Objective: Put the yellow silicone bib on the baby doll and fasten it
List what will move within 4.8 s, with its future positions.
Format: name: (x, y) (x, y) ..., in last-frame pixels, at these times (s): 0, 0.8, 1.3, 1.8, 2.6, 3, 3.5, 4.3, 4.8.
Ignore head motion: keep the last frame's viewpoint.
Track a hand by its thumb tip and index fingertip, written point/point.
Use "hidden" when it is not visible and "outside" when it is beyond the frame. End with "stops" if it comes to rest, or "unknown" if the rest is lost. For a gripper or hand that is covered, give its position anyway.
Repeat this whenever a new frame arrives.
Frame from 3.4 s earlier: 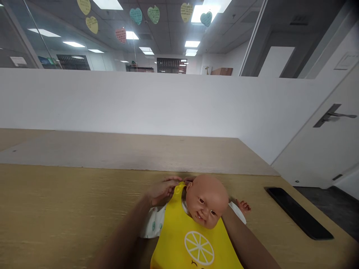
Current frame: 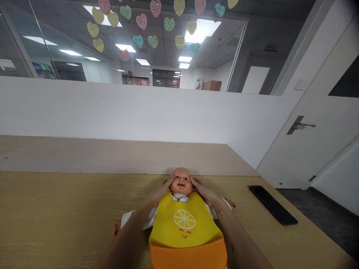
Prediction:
baby doll: (181, 205) outside hidden hidden hidden hidden hidden hidden hidden
left hand: (175, 176)/(179, 182) outside unknown
right hand: (190, 175)/(185, 178) outside/(218, 267) unknown

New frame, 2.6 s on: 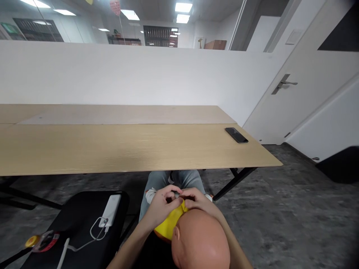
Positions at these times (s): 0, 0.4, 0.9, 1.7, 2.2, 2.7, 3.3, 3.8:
baby doll: (195, 234) (192, 233) (191, 229) (190, 232) (191, 228) (190, 231) (186, 227) (187, 222)
yellow silicone bib: (170, 221) (168, 219) (169, 215) (167, 217) (167, 219) (166, 216) (162, 227) (160, 227)
left hand: (182, 198)/(183, 195) (180, 195)/(173, 203) (181, 200)/(180, 205) (175, 202)/(172, 207) (174, 205)/(182, 207) (171, 221)/(173, 209) (164, 236)/(180, 214) (166, 232)/(169, 209)
right hand: (181, 201)/(181, 207) (179, 198)/(181, 201) (181, 192)/(184, 197) (180, 193)/(180, 196) (183, 188)/(185, 194) (185, 186)/(190, 188) (187, 184)/(189, 189) (200, 225)/(192, 197)

